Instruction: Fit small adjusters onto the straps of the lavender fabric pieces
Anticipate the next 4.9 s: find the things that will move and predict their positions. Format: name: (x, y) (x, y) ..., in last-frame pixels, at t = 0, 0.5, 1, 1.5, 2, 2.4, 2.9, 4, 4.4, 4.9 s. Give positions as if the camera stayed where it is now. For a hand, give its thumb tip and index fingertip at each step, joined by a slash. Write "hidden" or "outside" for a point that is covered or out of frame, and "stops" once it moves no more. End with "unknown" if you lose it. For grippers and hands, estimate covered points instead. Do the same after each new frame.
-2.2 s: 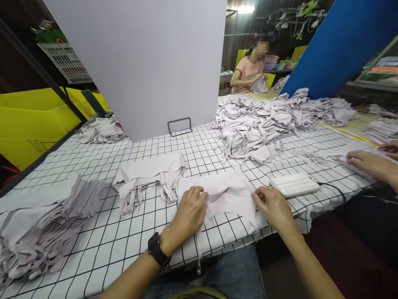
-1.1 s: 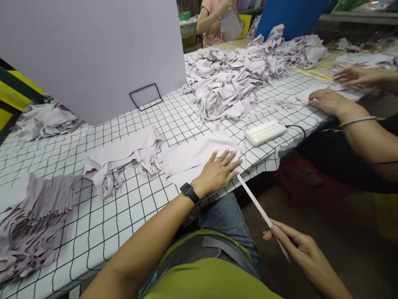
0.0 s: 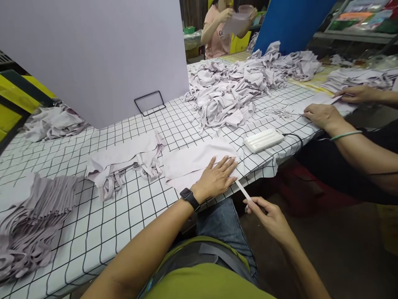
left hand: (237, 178)/(238, 163) (237, 178)/(238, 163) (237, 178)/(240, 163) (234, 180)/(239, 163) (232, 187)/(237, 188) (224, 184)/(227, 187) (215, 162)/(217, 165) (221, 160)/(221, 167) (220, 160)/(220, 166) (214, 167)/(218, 165)
right hand: (247, 201)/(245, 208) (303, 243)/(281, 231) (300, 237)/(289, 228) (275, 196)/(265, 193) (235, 187)/(236, 192) (229, 186)/(227, 188) (227, 163)/(228, 167) (222, 155)/(224, 165) (216, 152)/(224, 164) (227, 171)/(229, 175)

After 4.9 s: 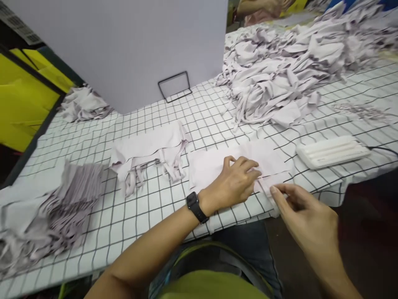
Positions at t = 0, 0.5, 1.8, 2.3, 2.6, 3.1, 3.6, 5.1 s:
lavender fabric top with straps: (236, 166) (238, 178) (231, 192) (233, 179) (232, 174) (236, 167) (233, 167) (233, 168)
left hand: (251, 182)/(256, 180) (218, 215)/(220, 211) (233, 279)/(238, 282) (219, 234)/(219, 246) (221, 208)/(223, 209) (220, 180)/(220, 184) (220, 178)/(221, 186) (217, 179)/(218, 186)
right hand: (270, 192)/(269, 194) (213, 243)/(216, 249) (236, 271)/(228, 257) (225, 242)/(220, 235) (226, 219)/(227, 223) (221, 183)/(228, 197) (219, 174)/(227, 187) (214, 180)/(225, 188)

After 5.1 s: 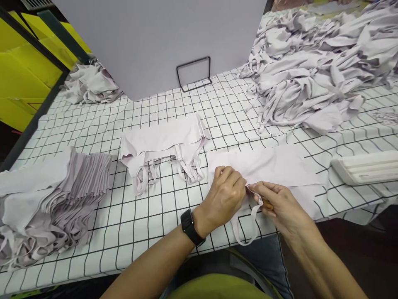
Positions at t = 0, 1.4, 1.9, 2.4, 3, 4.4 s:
lavender fabric top with straps: (264, 174) (264, 173) outside hidden (166, 148) (160, 142)
left hand: (243, 184)/(242, 191) (212, 159)/(213, 161) (185, 171)/(191, 167) unknown
right hand: (244, 186)/(254, 196) (322, 146)/(320, 148) unknown

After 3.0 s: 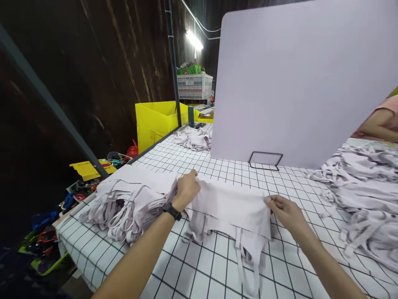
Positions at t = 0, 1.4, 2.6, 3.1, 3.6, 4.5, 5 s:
lavender fabric top with straps: (231, 208) (229, 200) stops
lavender fabric top with straps: hidden (360, 259) outside outside outside outside outside
left hand: (192, 184)/(197, 178) (334, 278)/(335, 269) (305, 291)/(312, 296) (310, 262)/(308, 263) (301, 249)/(307, 252) outside/(297, 295) outside
right hand: (264, 198)/(266, 204) (392, 284)/(370, 268) outside outside outside outside outside

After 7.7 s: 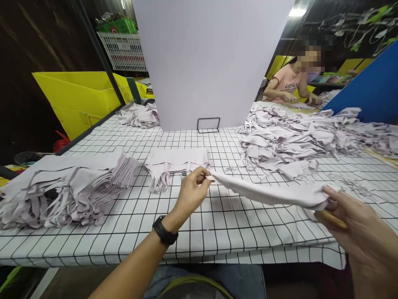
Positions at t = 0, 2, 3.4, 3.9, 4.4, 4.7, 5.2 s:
lavender fabric top with straps: (271, 193) (232, 206) (320, 273) hidden (273, 245) (246, 198) (239, 197)
left hand: (211, 179)/(211, 180) (247, 176)/(248, 164) (201, 221)/(196, 229) (193, 250)/(205, 256) (211, 200)/(215, 198) (209, 177)/(217, 173) (281, 228)/(289, 220)
right hand: (313, 187)/(333, 200) (287, 212)/(278, 192) outside/(385, 225) unknown

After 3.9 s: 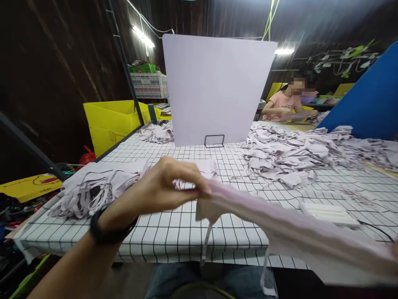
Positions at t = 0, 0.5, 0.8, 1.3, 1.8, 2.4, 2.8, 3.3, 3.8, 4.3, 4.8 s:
lavender fabric top with straps: (295, 233) (272, 231) (250, 201) (245, 201) (242, 201) (247, 199) (253, 200) (252, 199) (253, 199) (255, 200) (247, 198)
left hand: (212, 198)/(218, 200) (219, 195)/(223, 193) (217, 182)/(224, 179) (284, 227)/(291, 221) (285, 232)/(290, 225) (286, 231)/(292, 224) (274, 228)/(284, 230) (300, 243)/(294, 245) (310, 242)/(298, 245) (297, 245)/(292, 247) (264, 211)/(262, 212)

